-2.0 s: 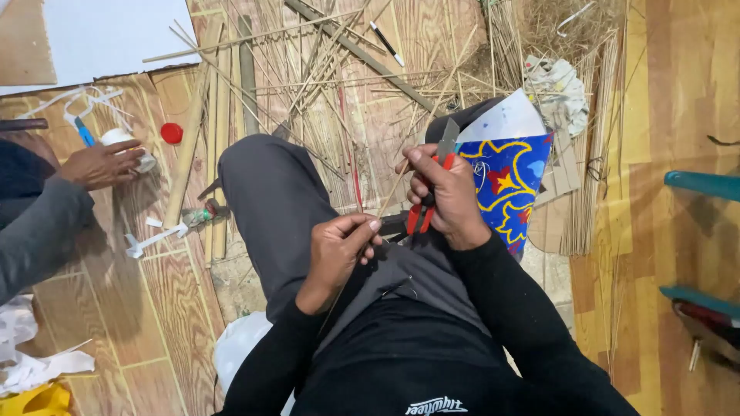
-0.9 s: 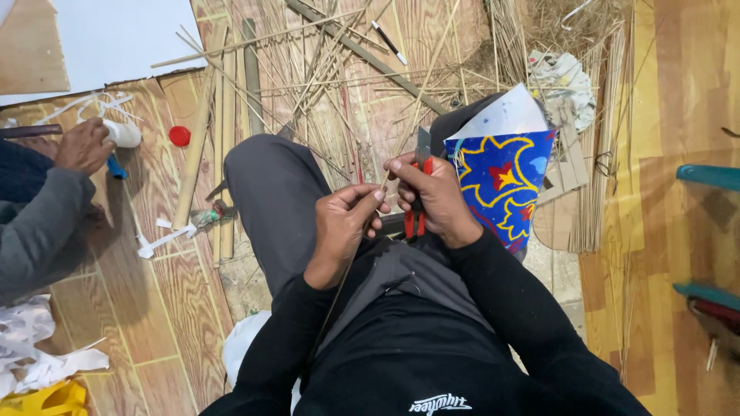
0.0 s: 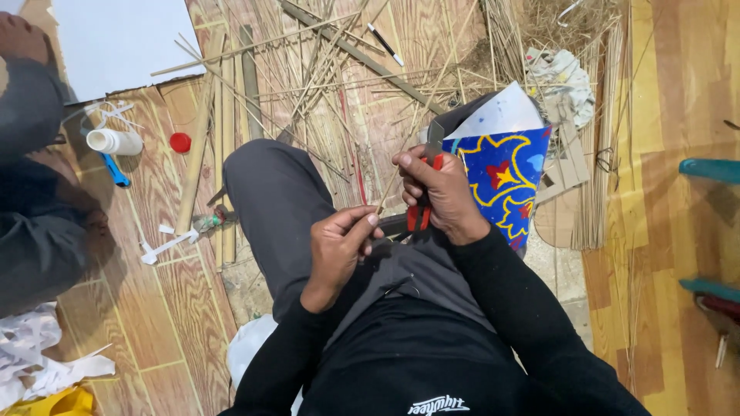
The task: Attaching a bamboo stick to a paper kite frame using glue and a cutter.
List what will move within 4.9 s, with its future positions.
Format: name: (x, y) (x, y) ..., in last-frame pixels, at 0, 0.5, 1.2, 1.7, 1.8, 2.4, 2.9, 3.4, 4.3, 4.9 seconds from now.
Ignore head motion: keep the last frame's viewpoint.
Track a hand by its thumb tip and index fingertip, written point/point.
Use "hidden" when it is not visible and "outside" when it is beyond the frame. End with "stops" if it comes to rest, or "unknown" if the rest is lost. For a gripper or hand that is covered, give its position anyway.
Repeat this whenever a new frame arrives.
thin bamboo stick: (390, 191) (388, 186) (427, 180) (468, 176) (468, 176) (465, 177) (449, 199) (423, 228) (457, 185) (439, 207)
red utility cutter: (425, 179) (421, 183) (508, 181) (506, 193) stops
left hand: (373, 217)/(376, 209) (375, 206)/(381, 196) (419, 187)/(425, 186) (458, 187)/(463, 187) (457, 187)/(462, 187) (451, 193)/(458, 193) (435, 216)/(439, 215) (403, 258)/(408, 254) (448, 190)/(454, 192) (431, 218)/(436, 218)
right hand: (401, 157)/(400, 159) (392, 176)/(401, 175) (497, 176)/(506, 140) (477, 190)/(476, 179) (478, 190)/(476, 181) (475, 189)/(474, 183) (478, 184)/(480, 174) (478, 182)/(482, 170) (473, 189)/(474, 183) (477, 183)/(478, 175)

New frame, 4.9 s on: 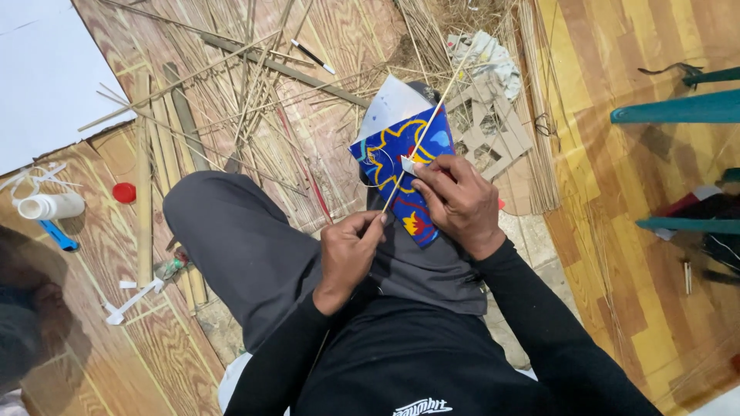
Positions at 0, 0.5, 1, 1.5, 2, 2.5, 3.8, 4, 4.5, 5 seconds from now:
thin bamboo stick: (387, 206) (366, 246) (352, 261) (403, 184) (391, 201) (390, 201) (339, 274) (313, 233) (286, 215) (326, 216)
red utility cutter: (444, 180) (446, 175) (461, 164) (448, 181) (444, 178) (445, 178) (452, 160) (465, 167) (362, 183) (357, 201)
left hand: (381, 218)/(386, 216) (355, 272)/(360, 266) (342, 284)/(351, 282) (398, 186)/(406, 187) (386, 202)/(393, 202) (387, 199)/(395, 200) (322, 299)/(335, 303) (304, 251)/(310, 245) (291, 192)/(291, 187) (325, 227)/(322, 220)
right hand: (415, 176)/(415, 168) (421, 175)/(422, 162) (437, 169)/(441, 152) (421, 185)/(419, 178) (418, 177)/(416, 167) (420, 175)/(417, 167) (439, 159)/(442, 136) (427, 160)/(425, 150) (330, 163)/(329, 164) (328, 192)/(332, 195)

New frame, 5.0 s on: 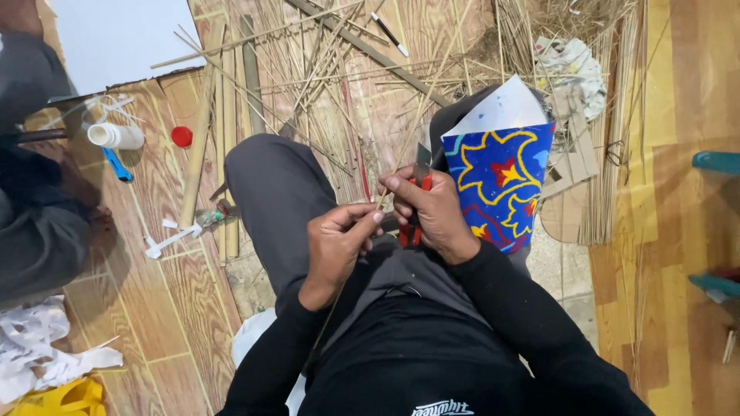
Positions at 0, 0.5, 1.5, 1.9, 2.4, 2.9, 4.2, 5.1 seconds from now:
thin bamboo stick: (383, 203) (385, 201) (385, 212) (380, 195) (364, 190) (374, 189) (398, 103) (537, 133)
red utility cutter: (417, 194) (425, 189) (431, 181) (419, 186) (419, 193) (424, 190) (437, 136) (558, 148)
left hand: (379, 214)/(378, 206) (384, 220)/(380, 212) (378, 231)/(376, 225) (378, 206)/(378, 201) (360, 199)/(360, 194) (359, 201)/(357, 197) (400, 154)/(397, 129) (432, 212)/(434, 206)
right hand: (391, 180)/(394, 184) (400, 172)/(399, 172) (421, 153)/(410, 163) (392, 175)/(395, 175) (394, 173)/(392, 165) (383, 183)/(375, 178) (403, 116)/(402, 114) (578, 109)/(560, 107)

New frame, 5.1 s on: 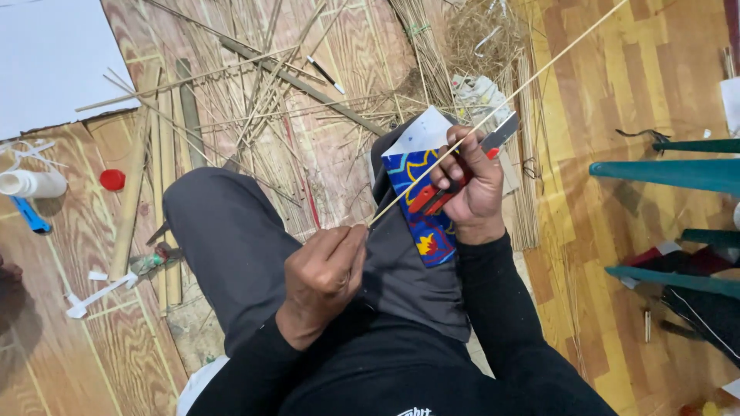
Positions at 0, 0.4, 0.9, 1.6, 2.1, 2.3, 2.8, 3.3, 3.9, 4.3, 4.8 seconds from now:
thin bamboo stick: (445, 156) (445, 175) (421, 177) (418, 187) (414, 190) stops
red utility cutter: (465, 168) (487, 161) (445, 211) (440, 212) (435, 220) (446, 208) (437, 218) (445, 208) (471, 178) (470, 186) (449, 206)
left hand: (365, 232)/(367, 227) (364, 248)/(365, 243) (395, 211)/(397, 208) (391, 222)/(392, 218) (392, 221)/(393, 219) (390, 226)/(392, 223) (388, 230)/(389, 227) (386, 231)/(388, 229) (386, 237)/(387, 234) (384, 235)/(384, 233) (394, 228)/(394, 225)
right hand: (474, 135)/(461, 134) (510, 125)/(497, 124) (420, 213)/(421, 197) (414, 209)/(414, 198) (406, 217)/(405, 208) (418, 203)/(418, 193) (407, 215)/(406, 207) (417, 205)/(417, 196) (442, 171)/(443, 162) (443, 177)/(445, 170) (423, 203)/(422, 194)

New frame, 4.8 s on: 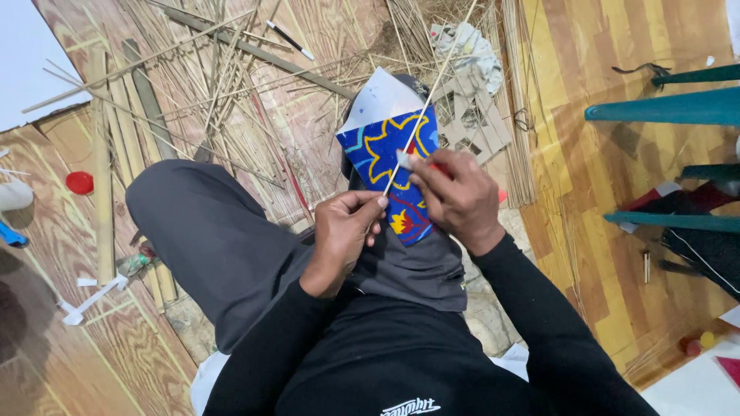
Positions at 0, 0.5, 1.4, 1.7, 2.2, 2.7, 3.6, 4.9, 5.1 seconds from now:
red utility cutter: (442, 172) (433, 190) (431, 187) (429, 189) (452, 156) (479, 121) (437, 182) (428, 190) (450, 165)
left hand: (383, 200)/(384, 195) (390, 196)/(390, 188) (387, 190)/(389, 188) (385, 193)/(387, 191) (380, 206)/(381, 202) (366, 227)/(367, 223) (378, 206)/(381, 205) (367, 226)/(372, 223) (375, 218)/(375, 212)
right hand: (412, 171)/(411, 162) (406, 190)/(401, 180) (405, 185)/(400, 175) (404, 187)/(398, 177) (422, 153)/(420, 144) (454, 108)/(453, 101) (409, 180)/(408, 170) (399, 190)/(394, 181) (423, 158)/(421, 149)

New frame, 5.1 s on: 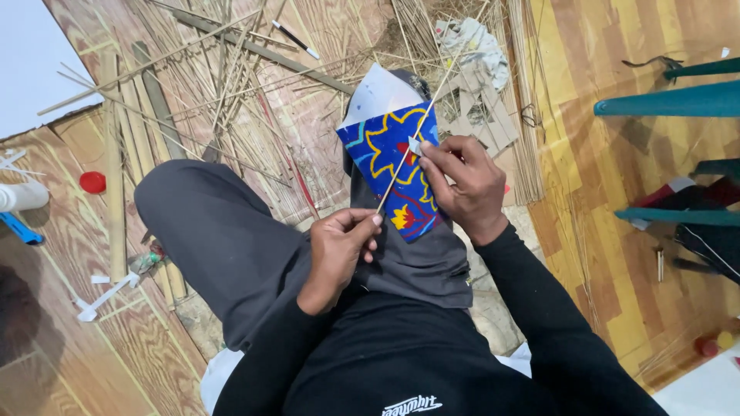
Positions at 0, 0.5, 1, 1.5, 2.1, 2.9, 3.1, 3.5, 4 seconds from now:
red utility cutter: (451, 162) (444, 153) (431, 177) (442, 166) (441, 165) (469, 117) (469, 129) (441, 158) (434, 177)
left hand: (377, 217)/(377, 211) (374, 215)/(377, 213) (364, 233)/(367, 233) (363, 235)/(367, 236) (362, 235)/(365, 235) (362, 243)/(364, 242) (359, 242)/(363, 240) (365, 219)/(370, 219) (379, 200)/(381, 200)
right hand: (424, 156)/(421, 147) (414, 151)/(414, 140) (403, 175)/(401, 167) (414, 159)/(414, 151) (413, 161)/(411, 151) (445, 101)/(445, 99) (443, 115)/(444, 115) (412, 155)/(411, 144) (405, 176)/(401, 169)

